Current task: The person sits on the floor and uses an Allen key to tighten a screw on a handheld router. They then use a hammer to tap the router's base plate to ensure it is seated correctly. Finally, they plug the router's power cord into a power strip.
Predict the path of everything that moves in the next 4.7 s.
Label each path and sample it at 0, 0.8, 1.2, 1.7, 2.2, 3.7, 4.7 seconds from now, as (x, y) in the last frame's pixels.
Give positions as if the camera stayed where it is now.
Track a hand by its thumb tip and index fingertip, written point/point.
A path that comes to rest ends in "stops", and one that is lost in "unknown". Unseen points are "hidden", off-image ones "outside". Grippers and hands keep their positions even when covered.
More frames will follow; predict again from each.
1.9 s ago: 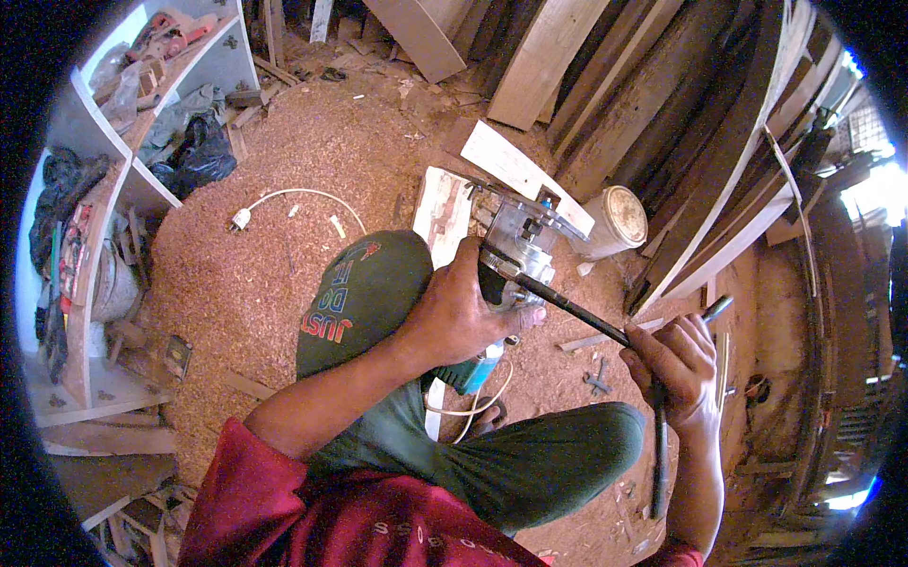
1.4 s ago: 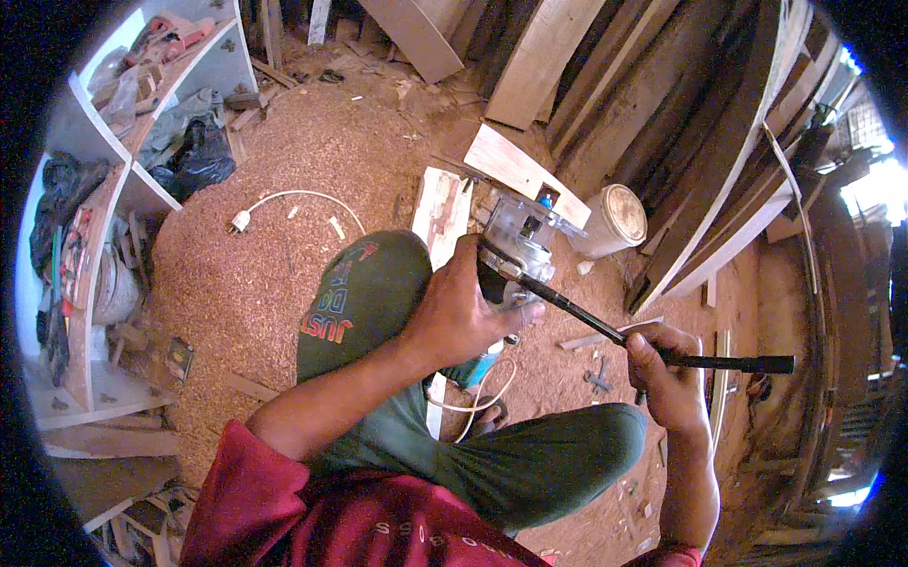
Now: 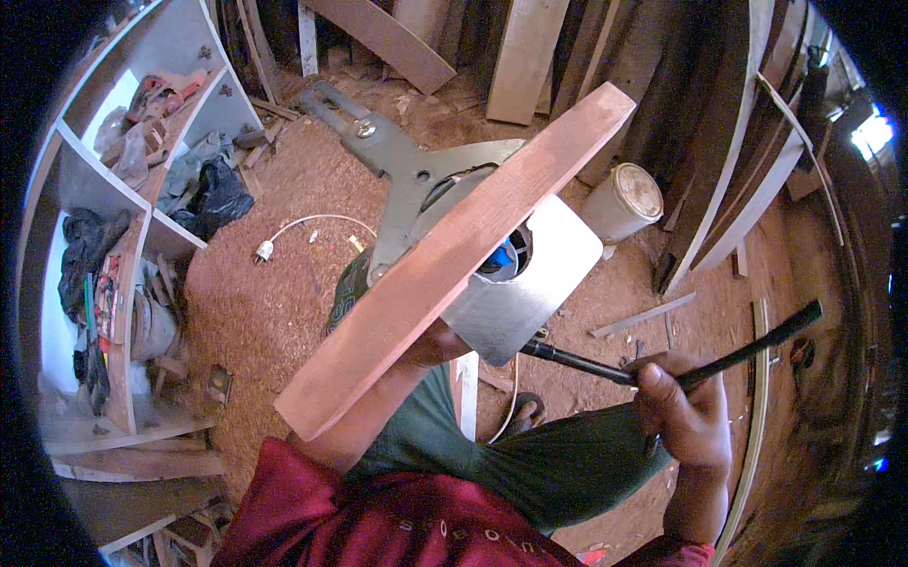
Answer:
teal and silver trim router with wooden fence: (487, 276) (461, 229) (465, 228) (486, 243) (486, 248) (471, 231) (471, 233)
black Y-shaped socket wrench: (661, 384) (639, 360) (637, 348) (650, 350) (646, 356) (650, 371) (652, 340)
left hand: (476, 285)/(495, 237) (512, 281)/(434, 200) (512, 283)/(439, 201) (522, 307)/(449, 198) (521, 304)/(458, 210) (519, 281)/(450, 206) (514, 294)/(447, 209)
right hand: (645, 361)/(632, 374) (589, 350)/(602, 326) (592, 345)/(593, 318) (604, 338)/(612, 324) (611, 349)/(611, 337) (593, 361)/(620, 334) (587, 332)/(600, 305)

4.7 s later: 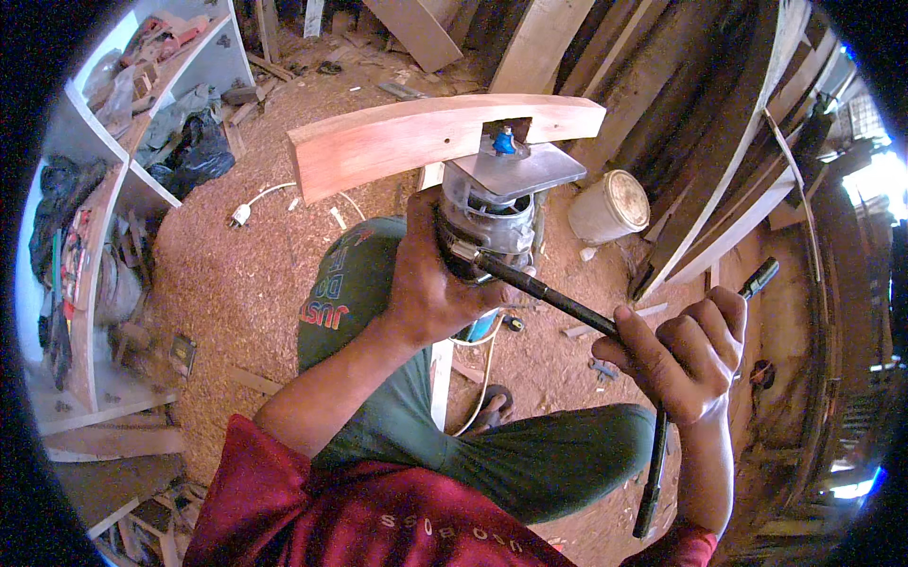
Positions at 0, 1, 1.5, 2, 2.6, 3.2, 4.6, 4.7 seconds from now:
teal and silver trim router with wooden fence: (490, 224) (504, 256) (514, 262) (517, 270) (450, 209) (555, 235) (567, 282) (543, 276)
black Y-shaped socket wrench: (660, 354) (637, 380) (626, 386) (622, 389) (619, 325) (584, 320) stops
left hand: (528, 294)/(464, 194) (497, 295)/(490, 233) (477, 249)/(491, 240) (501, 289)/(493, 238) (385, 180)/(454, 173) (523, 247)/(529, 188) (601, 251)/(570, 185) (565, 220)/(541, 185)
right hand: (600, 340)/(621, 317) (606, 366)/(612, 374) (605, 370)/(603, 385) (607, 365)/(594, 388) (609, 334)/(619, 322) (521, 369)/(558, 260) (526, 370)/(551, 296) (510, 355)/(542, 289)

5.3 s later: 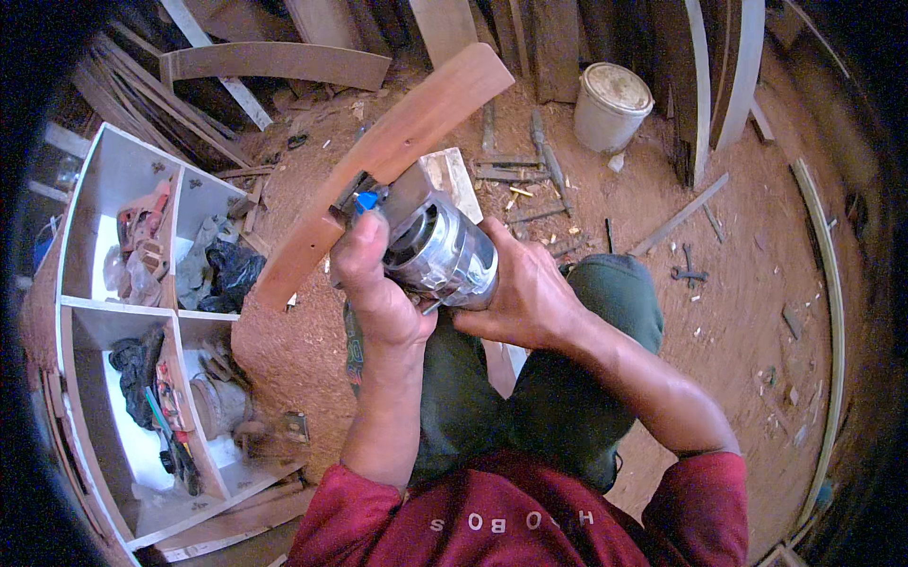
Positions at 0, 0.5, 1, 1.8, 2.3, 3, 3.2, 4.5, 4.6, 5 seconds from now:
teal and silver trim router with wooden fence: (437, 252) (441, 246) (509, 223) (490, 217) (470, 214) (436, 252) (441, 257) (441, 251) (442, 245) (441, 257)
left hand: (337, 220)/(393, 176) (349, 217)/(414, 179) (508, 279)/(489, 180) (537, 308)/(507, 206) (520, 280)/(485, 191) (425, 329)/(463, 244) (432, 336)/(477, 250) (401, 350)/(483, 256) (404, 345)/(486, 254) (397, 346)/(478, 248)
right hand: (468, 312)/(480, 239) (471, 313)/(486, 242) (501, 315)/(499, 288) (483, 303)/(505, 219) (481, 311)/(514, 213) (477, 402)/(480, 279) (477, 403)/(473, 287) (484, 411)/(483, 303) (483, 411)/(486, 298) (477, 414)/(494, 297)

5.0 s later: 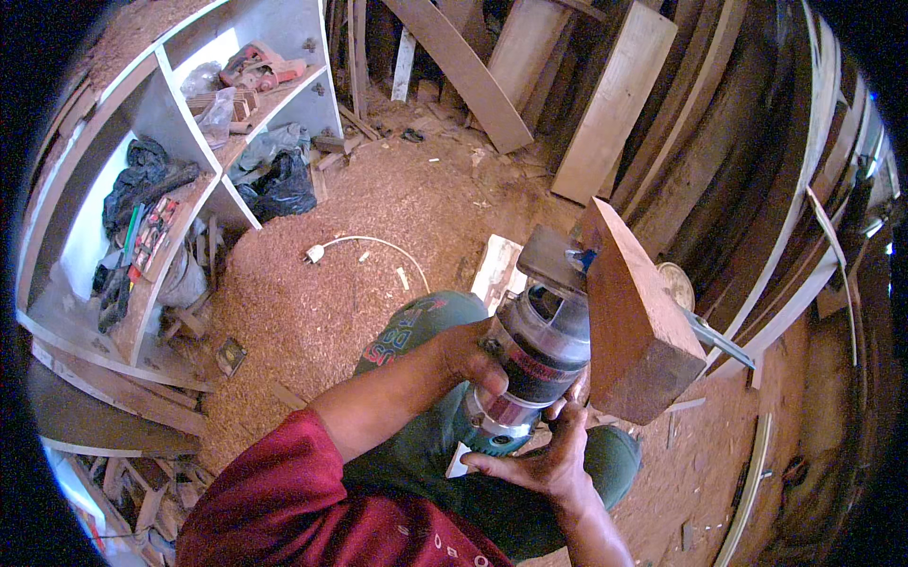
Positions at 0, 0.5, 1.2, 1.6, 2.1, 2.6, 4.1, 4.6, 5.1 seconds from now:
teal and silver trim router with wooden fence: (539, 350) (538, 348) (518, 334) (482, 315) (471, 304) (464, 299) (343, 534) hidden hidden
white power cord with plug: (376, 240) (376, 240) (376, 240) (376, 240) (376, 240) (376, 240) outside outside hidden
stubby black and yellow screwdriver: hidden hidden (556, 410) (556, 410) (556, 410) (581, 433) (635, 436) hidden hidden
left hand: (483, 393)/(571, 363) (486, 394)/(575, 355) (480, 383)/(553, 308) (476, 353)/(496, 269) (465, 342)/(486, 271) (461, 322)/(477, 263) (345, 493)/(380, 512) unknown
right hand: (466, 470)/(549, 398) (469, 467)/(542, 386) (491, 463)/(545, 395) (665, 458)/(667, 456) (530, 416)/(537, 402) (554, 443)/(564, 429) outside unknown

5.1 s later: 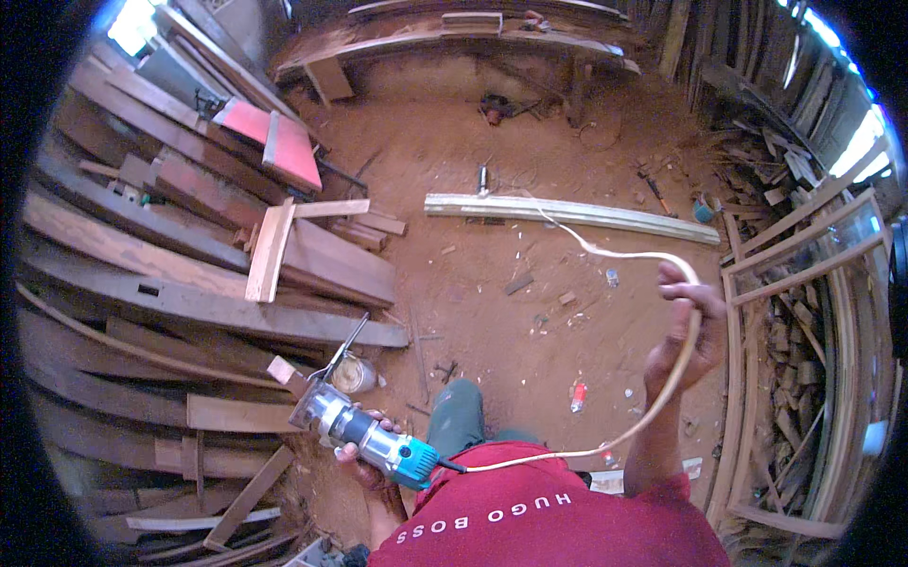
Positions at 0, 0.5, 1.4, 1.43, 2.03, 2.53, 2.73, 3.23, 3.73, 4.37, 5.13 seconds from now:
teal and silver trim router with wooden fence: (357, 430) (383, 218) (437, 178) (436, 182) (423, 199) (414, 144) (409, 97) (398, 42) (372, 25) (368, 30) (369, 32)
pincers with black and orange handles: hidden hidden (480, 213) (480, 213) (476, 230) (472, 163) (455, 114) (435, 40) (412, 14) stops
white power cord with plug: (692, 305) (625, 217) (500, 219) (500, 221) (490, 224) (476, 191) (466, 139) (435, 79) (419, 57) (417, 62) (418, 65)
left hand: (349, 443)/(355, 403) (377, 215)/(390, 209) (436, 170)/(438, 186) (436, 174)/(438, 191) (429, 196)/(432, 214) (417, 140)/(425, 151) (399, 95)/(414, 97) (386, 45)/(410, 38) (358, 31)/(386, 19) (351, 38)/(381, 23) (352, 39)/(383, 25)
right hand: (685, 306)/(681, 293) (606, 173)/(608, 164) (495, 224)/(496, 225) (494, 226)/(495, 226) (487, 245)/(487, 241) (478, 178)/(479, 186) (472, 130)/(471, 143) (433, 57)/(437, 59) (418, 25)/(416, 38) (418, 35)/(418, 39) (421, 36)/(422, 41)

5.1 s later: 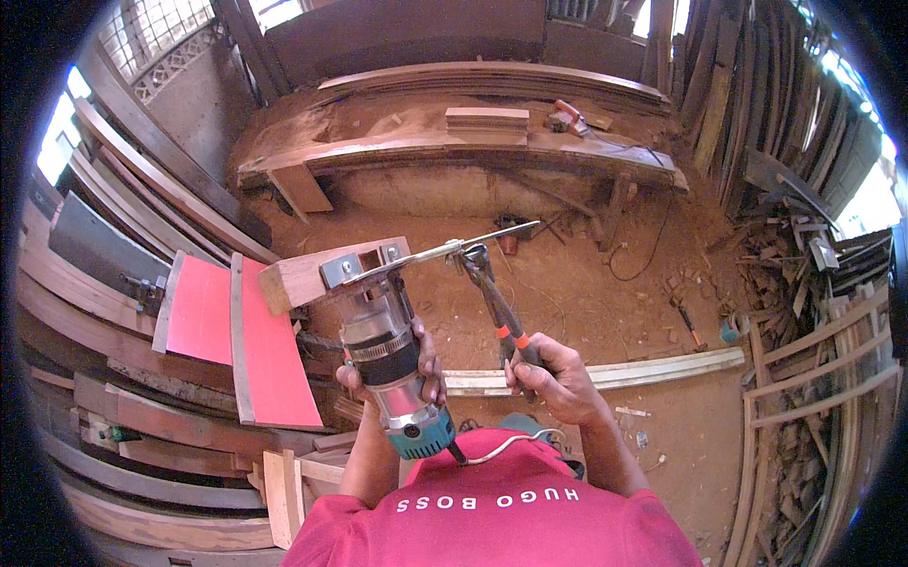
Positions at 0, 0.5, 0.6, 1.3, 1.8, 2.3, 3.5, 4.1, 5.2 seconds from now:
teal and silver trim router with wooden fence: (384, 356) (393, 358) (392, 357) (424, 357) (425, 374) (413, 389) (403, 376) (402, 380) (390, 393)
pincers with black and orange handles: (498, 309) (508, 310) (506, 312) (515, 306) (538, 320) (510, 245) (476, 225) (471, 220) (476, 234)
left hand: (346, 382)/(417, 326) (356, 377)/(425, 326) (358, 375)/(426, 325) (413, 382)/(445, 337) (407, 401)/(450, 340) (379, 410)/(454, 356) (376, 383)/(401, 311) unknown
right hand: (518, 369)/(517, 369) (518, 374)/(502, 347) (518, 373)/(501, 347) (527, 357)/(535, 322) (563, 338)/(580, 320) (536, 279)/(545, 256) (495, 291)/(503, 270) (490, 294)/(502, 269) (494, 311)/(512, 282)

